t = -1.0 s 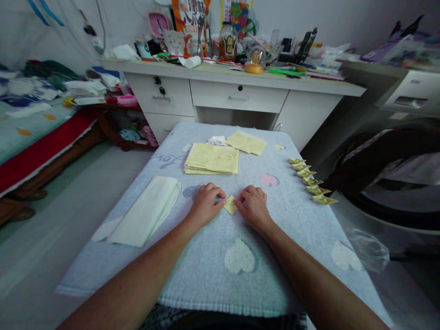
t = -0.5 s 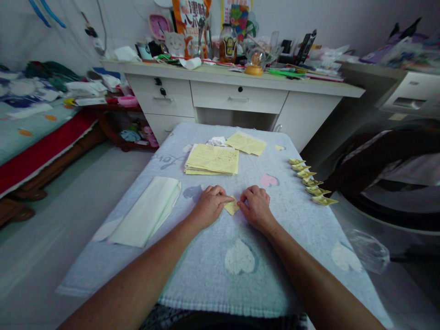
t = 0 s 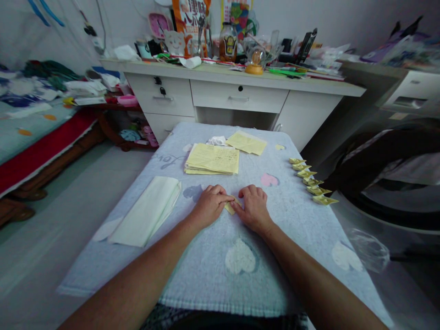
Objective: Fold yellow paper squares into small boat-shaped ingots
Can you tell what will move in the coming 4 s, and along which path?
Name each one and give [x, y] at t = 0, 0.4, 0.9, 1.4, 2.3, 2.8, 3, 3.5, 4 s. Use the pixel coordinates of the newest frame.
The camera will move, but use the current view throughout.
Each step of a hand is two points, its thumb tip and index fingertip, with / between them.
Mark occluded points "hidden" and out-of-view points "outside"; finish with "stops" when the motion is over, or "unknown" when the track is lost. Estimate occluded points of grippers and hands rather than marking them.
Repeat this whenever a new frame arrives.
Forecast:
left hand: [227, 201]/[236, 199] [229, 201]/[236, 199] [226, 202]/[231, 193] [228, 204]/[232, 196] [234, 200]/[231, 205] [231, 199]/[229, 199] [230, 200]/[229, 199] [224, 206]/[229, 208] [226, 207]/[229, 209]
right hand: [233, 201]/[239, 197] [233, 201]/[239, 196] [242, 201]/[243, 195] [235, 204]/[237, 201] [234, 203]/[238, 208] [233, 205]/[237, 205] [238, 203]/[239, 203] [238, 208]/[234, 206] [236, 209]/[234, 209]

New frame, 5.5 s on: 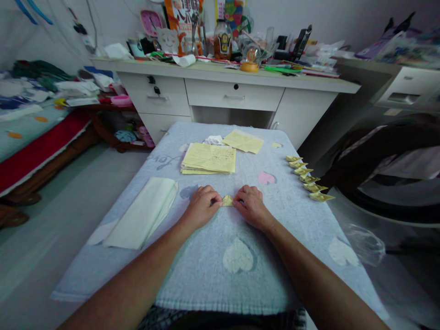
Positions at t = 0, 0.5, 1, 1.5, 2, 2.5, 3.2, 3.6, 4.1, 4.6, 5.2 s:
left hand: [221, 202]/[222, 205] [220, 201]/[220, 204] [220, 203]/[219, 202] [224, 199]/[230, 198] [226, 202]/[230, 198] [223, 201]/[229, 199] [227, 204]/[230, 194] [226, 201]/[228, 199] stops
right hand: [234, 202]/[234, 204] [233, 202]/[235, 204] [233, 201]/[236, 203] [233, 201]/[236, 202] [227, 201]/[236, 195] [238, 201]/[237, 195] [230, 205]/[233, 203] [234, 205]/[233, 199] [234, 203]/[233, 203] stops

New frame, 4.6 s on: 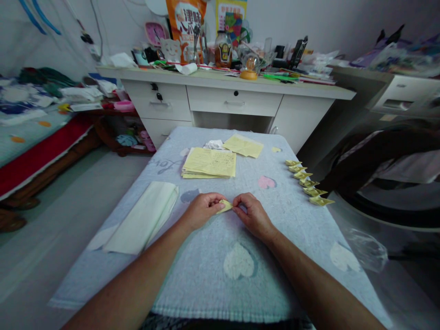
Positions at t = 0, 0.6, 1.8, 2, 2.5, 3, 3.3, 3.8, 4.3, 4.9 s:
small folded yellow paper: [225, 206] [226, 207] [226, 207] [227, 208] [228, 206] [228, 207] [228, 206] [231, 207] [234, 204] [234, 204]
left hand: [226, 206]/[228, 204] [228, 209]/[229, 205] [227, 207]/[227, 206] [229, 207]/[228, 207] [229, 210]/[225, 213] [229, 213]/[220, 216] [230, 213]/[220, 215] [231, 209]/[224, 214] [231, 212]/[232, 204] [235, 213]/[229, 201]

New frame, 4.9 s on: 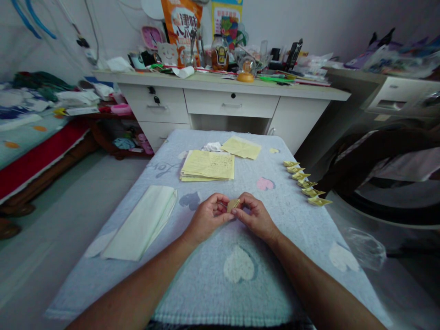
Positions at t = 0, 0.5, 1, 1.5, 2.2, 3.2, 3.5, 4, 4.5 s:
small folded yellow paper: [233, 206] [232, 207] [228, 203] [229, 208] [230, 209] stops
left hand: [234, 215]/[228, 203] [231, 210]/[229, 202] [228, 207]/[226, 197] [233, 213]/[228, 200] [233, 211]/[230, 214] [227, 209]/[228, 208] [225, 216]/[230, 210] [226, 216]/[230, 215] [227, 216]/[226, 218]
right hand: [232, 211]/[237, 211] [237, 211]/[232, 203] [238, 213]/[227, 207] [232, 209]/[232, 209] [230, 210]/[231, 211] [235, 217]/[233, 210] [234, 216]/[232, 211] [230, 217]/[229, 214] [229, 216]/[230, 220]

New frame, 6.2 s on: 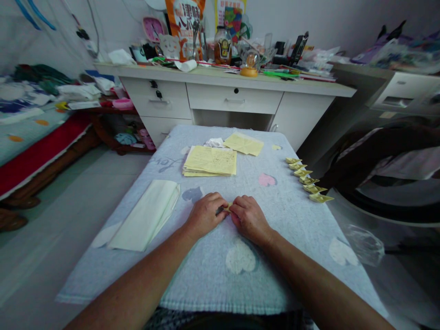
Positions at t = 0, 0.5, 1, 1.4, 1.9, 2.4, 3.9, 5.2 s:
left hand: [226, 212]/[226, 210] [226, 210]/[228, 213] [225, 208]/[226, 211] [226, 207]/[225, 211] [227, 206]/[223, 209] [227, 206]/[223, 205] [230, 205]/[230, 208] [230, 201]/[227, 204]
right hand: [231, 213]/[230, 215] [234, 211]/[232, 210] [232, 209]/[232, 211] [235, 208]/[234, 210] [234, 204]/[235, 208] [234, 206]/[236, 204] [234, 204]/[234, 205] [234, 204]/[235, 208]

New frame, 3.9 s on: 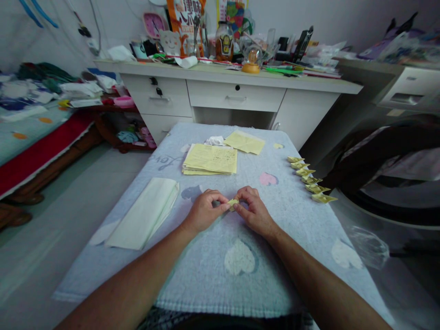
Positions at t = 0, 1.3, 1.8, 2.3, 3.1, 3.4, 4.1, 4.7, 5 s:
right hand: [234, 204]/[234, 204] [234, 203]/[235, 208] [234, 203]/[238, 212] [235, 205]/[237, 211] [231, 206]/[234, 207] [235, 207]/[236, 208] [239, 206]/[234, 207] [236, 211]/[235, 214] [235, 210]/[234, 213]

